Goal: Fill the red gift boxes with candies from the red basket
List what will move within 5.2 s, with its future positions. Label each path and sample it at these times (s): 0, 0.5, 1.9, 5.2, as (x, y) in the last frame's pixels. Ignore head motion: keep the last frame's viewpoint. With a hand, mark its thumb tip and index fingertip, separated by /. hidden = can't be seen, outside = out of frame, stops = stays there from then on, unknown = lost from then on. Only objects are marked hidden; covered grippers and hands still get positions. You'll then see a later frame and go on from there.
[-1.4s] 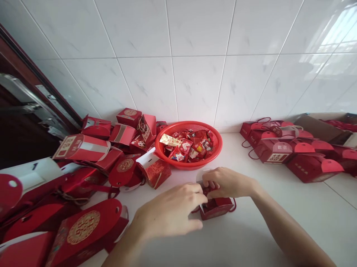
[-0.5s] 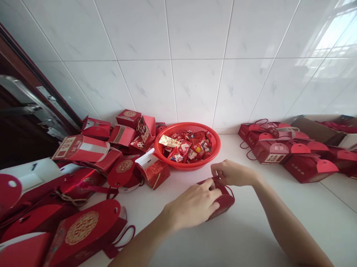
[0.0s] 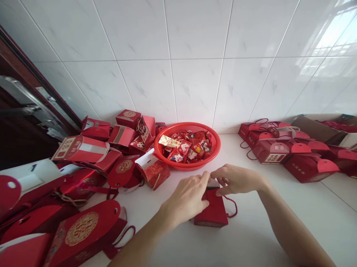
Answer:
dark red gift box with cord handles: (211, 208) (209, 209) (223, 198) (289, 169)
left hand: (204, 201)/(209, 185) (205, 204)/(203, 198) (218, 184)/(221, 170) unknown
right hand: (218, 193)/(214, 189) (217, 198)/(214, 187) (222, 211)/(214, 177) (225, 179)/(222, 177)

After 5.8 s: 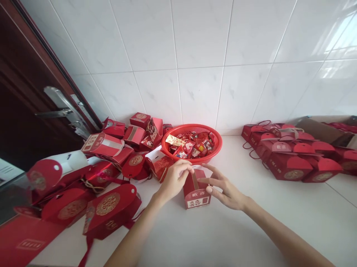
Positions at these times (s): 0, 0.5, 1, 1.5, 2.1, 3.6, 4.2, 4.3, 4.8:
red gift box with white interior and label: (196, 190) (192, 188) (192, 188) (190, 190) (189, 192) (191, 187) stops
left hand: (190, 168)/(194, 172) (187, 171)/(192, 168) (169, 182)/(185, 164) (166, 185)/(181, 166) (165, 187)/(179, 168) (170, 181)/(181, 162) (174, 178)/(182, 163) (175, 176)/(181, 164) (169, 168)/(171, 163)
right hand: (207, 188)/(197, 183) (205, 176)/(203, 179) (209, 177)/(211, 177) (206, 176)/(208, 178) (205, 175)/(205, 180) (205, 177)/(203, 169) (213, 170)/(210, 162) (214, 170)/(211, 162) (216, 171)/(213, 164)

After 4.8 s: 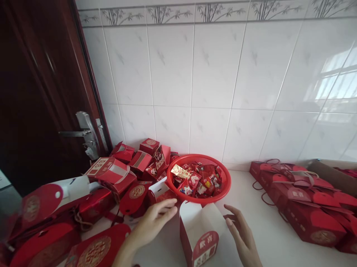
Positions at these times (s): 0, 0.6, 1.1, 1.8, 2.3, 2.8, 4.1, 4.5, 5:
gold candy packet: (180, 172) (180, 172) (180, 172) (180, 172) (182, 180) (184, 182) stops
handful of red wrapped candies: hidden hidden hidden hidden hidden hidden (214, 170) (202, 171) (202, 174)
left hand: (176, 209)/(178, 201) (194, 169)/(193, 167) (192, 179)/(193, 170) (201, 169)/(199, 168) (189, 179)/(188, 177) (190, 184)/(191, 176) (206, 166)/(201, 172) (200, 176)/(198, 169) (191, 180)/(190, 180)
right hand: (229, 219)/(225, 208) (239, 213)/(231, 209) (234, 213)/(228, 209) (234, 214)/(231, 210) (233, 216)/(229, 211) (231, 219)/(228, 215) (219, 172)/(218, 170) (204, 174)/(204, 171) (205, 175)/(203, 172)

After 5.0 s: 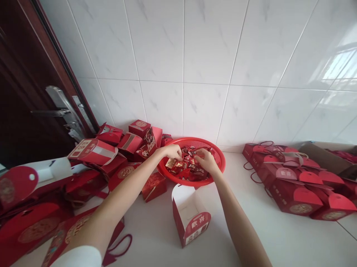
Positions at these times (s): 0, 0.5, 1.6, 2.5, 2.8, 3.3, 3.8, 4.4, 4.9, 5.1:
gold candy packet: (171, 163) (171, 163) (171, 163) (171, 151) (172, 147) hidden hidden hidden hidden hidden
handful of red wrapped candies: (193, 156) (193, 153) (202, 154) stops
left hand: (182, 161)/(180, 161) (190, 154)/(191, 153) (189, 157)/(192, 150) (174, 167)/(180, 165) (183, 164)/(182, 161) unknown
right hand: (195, 156)/(194, 153) (193, 155)/(194, 153) (202, 149)/(202, 150) (200, 151)/(201, 152) stops

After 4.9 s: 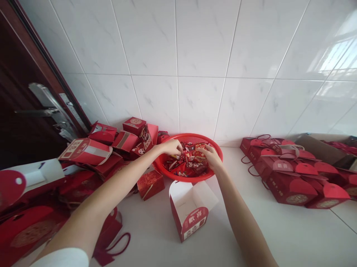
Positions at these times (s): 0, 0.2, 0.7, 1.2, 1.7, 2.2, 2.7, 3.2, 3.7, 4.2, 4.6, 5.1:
left hand: (177, 156)/(181, 157) (179, 173)/(177, 171) (183, 173)/(182, 169) (189, 169)/(189, 165) (185, 165)/(184, 166) (188, 155)/(186, 157) (192, 155)/(187, 157) (191, 162)/(186, 164) (176, 170)/(180, 170) (175, 171)/(181, 171) (184, 154)/(181, 159) (185, 151)/(179, 155)

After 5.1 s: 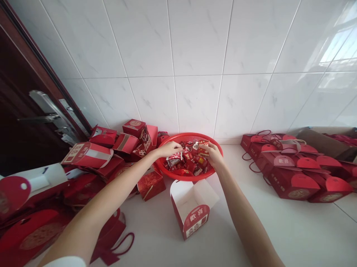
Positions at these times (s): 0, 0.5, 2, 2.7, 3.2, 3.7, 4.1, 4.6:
handful of red wrapped candies: (203, 148) (203, 148) (203, 150) (203, 149) (197, 159) (190, 181) (186, 212) (186, 212)
left hand: (185, 151)/(179, 155) (175, 167)/(182, 169) (186, 170)/(185, 171) (190, 155)/(184, 158) (187, 181)/(183, 182) (172, 192)/(176, 189) (162, 200)/(176, 191) (171, 209)/(174, 204)
right hand: (198, 145)/(200, 145) (198, 145)/(200, 145) (198, 145)/(200, 145) (199, 145)/(201, 144) (195, 163)/(192, 158) (190, 192)/(188, 189) (192, 190)/(181, 186) (203, 193)/(198, 186)

